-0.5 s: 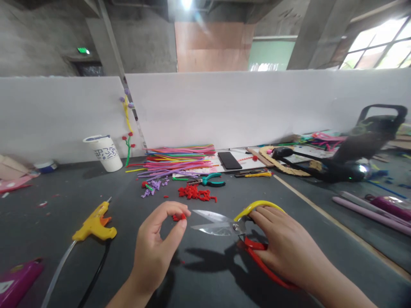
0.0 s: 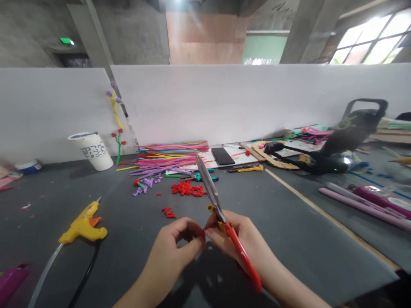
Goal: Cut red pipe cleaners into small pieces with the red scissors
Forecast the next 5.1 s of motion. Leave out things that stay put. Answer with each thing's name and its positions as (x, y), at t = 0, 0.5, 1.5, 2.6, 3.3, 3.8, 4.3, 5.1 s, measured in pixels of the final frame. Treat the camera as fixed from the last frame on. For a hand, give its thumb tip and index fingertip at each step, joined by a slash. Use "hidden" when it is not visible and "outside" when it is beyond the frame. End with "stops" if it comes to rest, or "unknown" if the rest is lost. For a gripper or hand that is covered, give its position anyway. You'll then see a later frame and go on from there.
red and yellow handled scissors: (222, 219) (217, 224) (222, 214) (216, 229) (219, 210) (215, 214) (215, 225) (217, 237)
short red pipe cleaner piece: (204, 232) (205, 246) (201, 229) (181, 216) (204, 233) (204, 239) (182, 214) (177, 209)
left hand: (203, 241)/(204, 242) (208, 250)/(209, 252) (205, 235)/(200, 240) (183, 217)/(183, 218) (202, 233)/(202, 240) (205, 242)/(208, 241) (183, 217)/(183, 216) (180, 216)/(180, 213)
right hand: (209, 235)/(209, 238) (210, 246)/(211, 247) (207, 228)/(208, 232) (207, 248)/(221, 239) (206, 228)/(206, 232) (206, 234)/(207, 234) (218, 240)/(215, 234) (214, 250)/(223, 250)

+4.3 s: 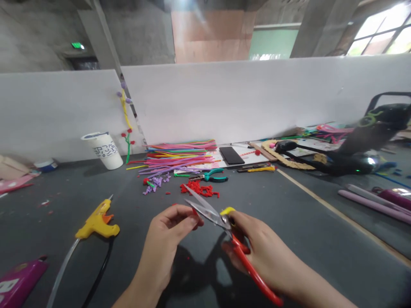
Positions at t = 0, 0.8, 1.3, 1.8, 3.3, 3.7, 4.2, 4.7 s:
red and yellow handled scissors: (228, 227) (230, 238) (229, 238) (228, 237) (236, 204) (227, 207) (233, 205) (224, 215)
short red pipe cleaner piece: (195, 214) (190, 209) (189, 209) (188, 209) (213, 232) (217, 235) (210, 225) (213, 233)
left hand: (196, 217)/(196, 216) (193, 217)/(193, 213) (193, 216)/(193, 212) (192, 217)/(192, 212) (215, 238)/(212, 241) (215, 235)/(218, 241) (214, 230)/(213, 233) (209, 236)/(213, 242)
right hand: (232, 242)/(229, 236) (228, 252)/(237, 252) (228, 251)/(238, 252) (228, 251)/(240, 255) (219, 214)/(225, 225) (218, 226)/(219, 233) (218, 215)/(224, 228) (215, 232)/(218, 232)

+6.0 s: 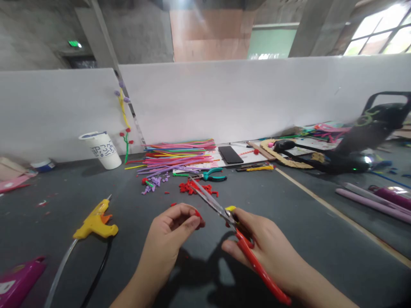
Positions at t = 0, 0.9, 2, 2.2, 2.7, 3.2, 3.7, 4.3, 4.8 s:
red and yellow handled scissors: (233, 223) (232, 240) (232, 240) (236, 230) (223, 204) (229, 205) (233, 201) (240, 196) (227, 202)
short red pipe cleaner piece: (198, 215) (191, 215) (188, 214) (196, 219) (214, 241) (212, 231) (214, 230) (211, 225) (174, 206)
left hand: (198, 217)/(200, 219) (193, 220)/(193, 215) (195, 219)/(195, 217) (200, 219)/(200, 221) (217, 244)/(219, 247) (214, 231)/(219, 246) (215, 233)/(217, 241) (211, 230)/(212, 239) (171, 208)/(174, 212)
right hand: (221, 242)/(234, 233) (224, 260)/(238, 251) (225, 261)/(246, 261) (229, 241)/(245, 251) (214, 233)/(217, 239) (211, 229)/(214, 231) (214, 222)/(219, 227) (222, 213)/(219, 215) (228, 212)/(234, 217)

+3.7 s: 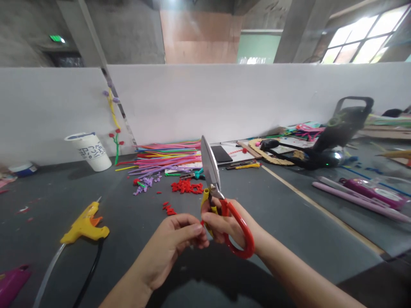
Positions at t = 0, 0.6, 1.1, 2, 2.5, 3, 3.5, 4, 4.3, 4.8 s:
red and yellow handled scissors: (220, 196) (227, 191) (216, 198) (225, 188) (224, 187) (219, 187) (219, 196) (221, 198) (217, 206) (221, 203)
short red pipe cleaner piece: (202, 223) (200, 219) (167, 205) hidden hidden hidden hidden hidden hidden hidden
short red pipe cleaner piece: hidden hidden hidden hidden (199, 187) (207, 198) (204, 212) (209, 218) (206, 218) (194, 207)
left hand: (204, 225)/(205, 233) (200, 223)/(201, 232) (163, 207)/(166, 211) (202, 192)/(201, 186) (203, 187)/(202, 182) (209, 202)/(202, 197) (204, 216)/(197, 210) (205, 218)/(206, 223) (209, 220)/(207, 227) (198, 211)/(196, 212)
right hand: (203, 215)/(207, 221) (210, 208)/(208, 210) (217, 207)/(223, 211) (220, 196)/(229, 197) (220, 194)/(225, 198) (213, 203)/(211, 197) (214, 207)/(214, 203) (214, 216)/(213, 209) (213, 218)/(212, 213) (215, 217)/(218, 214)

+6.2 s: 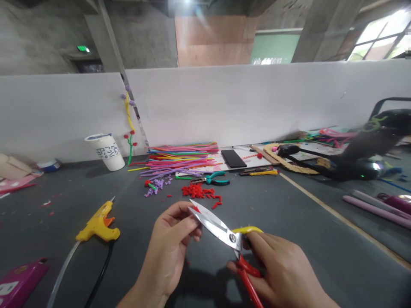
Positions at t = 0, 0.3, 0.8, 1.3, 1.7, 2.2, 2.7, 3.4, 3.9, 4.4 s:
red and yellow handled scissors: (236, 242) (235, 243) (235, 242) (235, 242) (235, 241) (241, 216) (229, 218) (237, 224) (234, 236) (235, 237)
short red pipe cleaner piece: (195, 210) (195, 210) (194, 209) (194, 209) (195, 207) (220, 231) (223, 237) (205, 216) (197, 207) (197, 209)
left hand: (199, 218)/(198, 213) (198, 217)/(197, 214) (198, 216)/(196, 212) (197, 216)/(195, 213) (197, 215)/(197, 213) (221, 236)/(219, 233) (225, 241)/(223, 238) (211, 221)/(208, 220) (201, 217)/(201, 211) (200, 218)/(200, 211)
right hand: (232, 264)/(247, 256) (231, 262)/(246, 258) (229, 261)/(247, 258) (230, 263)/(250, 262) (233, 260)/(254, 265) (228, 231)/(226, 234) (228, 236)/(232, 237) (228, 242)/(242, 238) (229, 256)/(242, 246) (230, 256)/(244, 248)

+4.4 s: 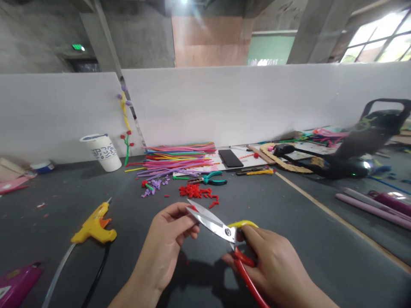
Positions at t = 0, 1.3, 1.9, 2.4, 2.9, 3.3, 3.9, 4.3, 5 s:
red and yellow handled scissors: (232, 236) (231, 236) (243, 213) (230, 212) (228, 214) (232, 230) (228, 235) stops
short red pipe cleaner piece: (193, 209) (194, 209) (213, 230) (221, 238) (219, 235) (194, 208) (190, 204) stops
left hand: (197, 217)/(197, 211) (197, 217)/(196, 213) (217, 237)/(216, 235) (222, 241)/(222, 239) (221, 238)/(221, 238) (197, 215)/(196, 215) (193, 212)/(192, 211) stops
right hand: (227, 255)/(240, 247) (225, 253)/(244, 253) (227, 225)/(226, 229) (224, 233)/(225, 234) (224, 228)/(229, 234) (224, 251)/(237, 244) (221, 254)/(237, 248) (222, 256)/(239, 249) (223, 255)/(241, 253)

